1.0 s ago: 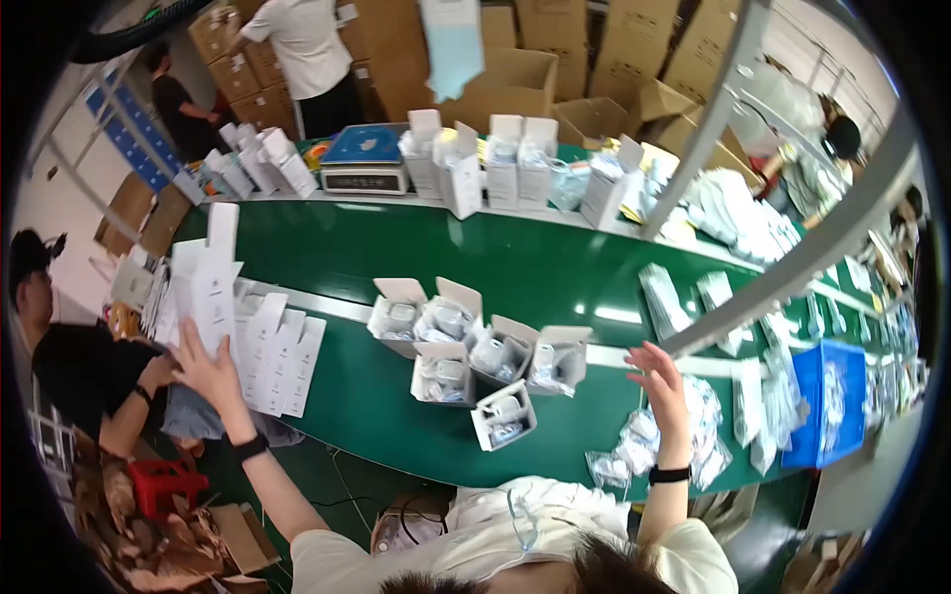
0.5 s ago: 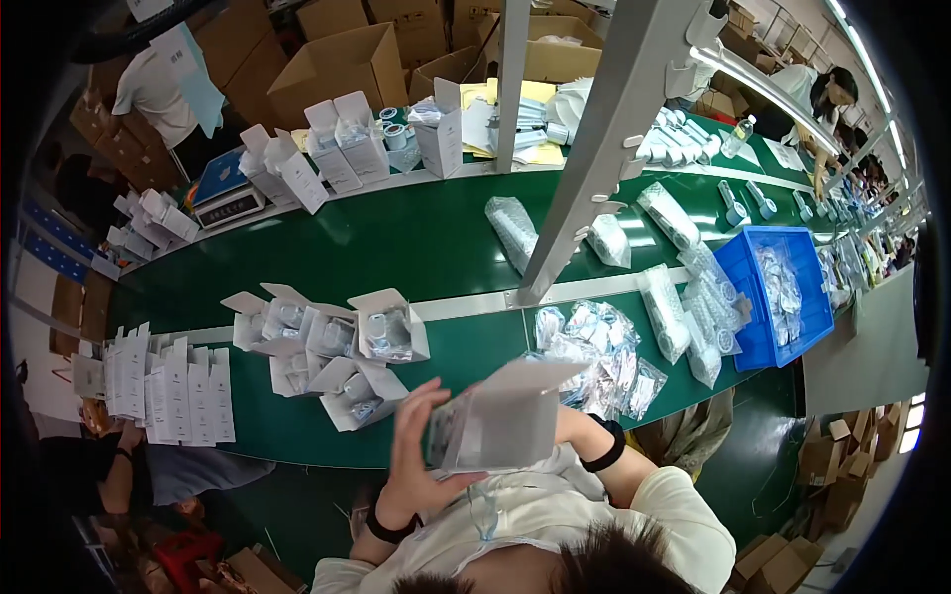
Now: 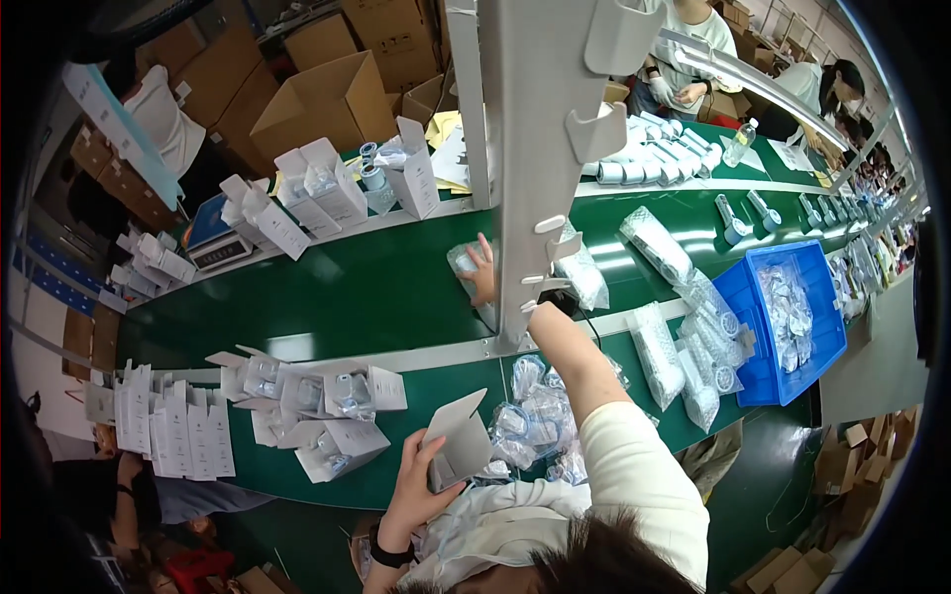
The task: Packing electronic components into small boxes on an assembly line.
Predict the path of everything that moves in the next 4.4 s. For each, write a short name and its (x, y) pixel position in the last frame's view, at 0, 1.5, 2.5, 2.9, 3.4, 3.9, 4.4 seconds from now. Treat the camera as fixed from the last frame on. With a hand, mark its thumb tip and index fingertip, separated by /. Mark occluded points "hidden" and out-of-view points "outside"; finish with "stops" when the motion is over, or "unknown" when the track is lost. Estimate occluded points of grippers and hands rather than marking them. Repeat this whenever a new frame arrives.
small white cardboard box: (458, 443) (448, 383) (416, 390) (411, 392) (443, 397) stops
bubble-wrapped handheld device: (470, 270) (565, 314) (451, 377) (419, 392) (437, 417) stops
left hand: (461, 488)/(439, 440) (454, 421)/(426, 393) (448, 423)/(397, 418) (448, 419)/(399, 420) (467, 427)/(417, 417) (445, 432)/(420, 416) (427, 426)/(420, 422)
right hand: (463, 285)/(458, 262) (582, 328)/(561, 291) (467, 369)/(501, 330) (422, 400)/(442, 362) (465, 420)/(450, 392) (497, 410)/(479, 398) (552, 354)/(549, 342)

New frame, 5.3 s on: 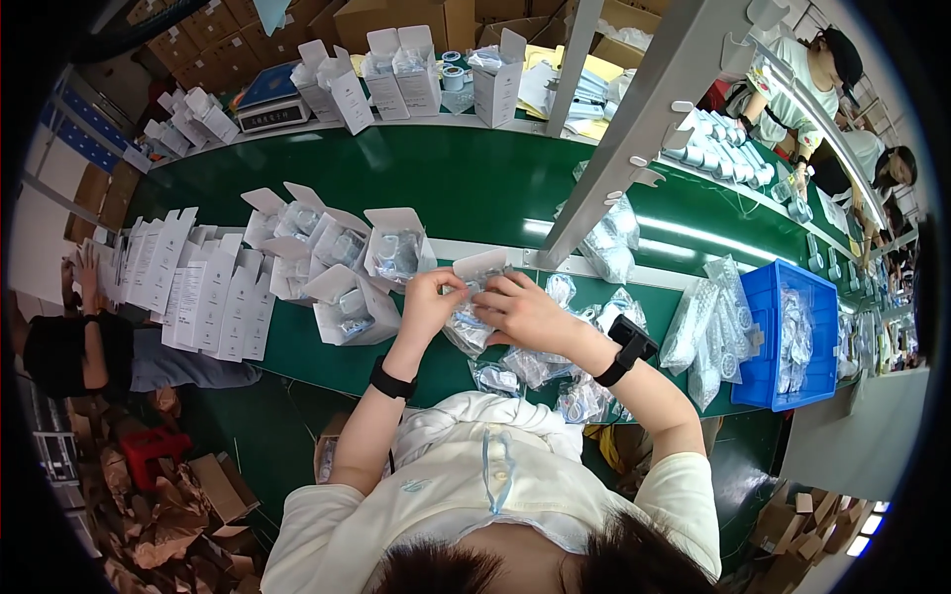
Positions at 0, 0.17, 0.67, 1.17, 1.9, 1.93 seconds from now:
small white cardboard box: (475, 307) (478, 301) (491, 291) (465, 242) (497, 270) (497, 270)
small clear accessory bag: (483, 288) (483, 291) (489, 296) (467, 250) (492, 276) (492, 276)
left hand: (463, 295)/(462, 290) (465, 287)/(463, 284) (468, 291)/(465, 288) (366, 281)/(343, 257) (175, 289)/(149, 271) (172, 290)/(148, 270)
right hand: (495, 337)/(483, 315) (492, 346)/(480, 319) (504, 338)/(495, 299) (459, 275)/(485, 215) (590, 241)/(597, 203) (598, 247)/(605, 208)

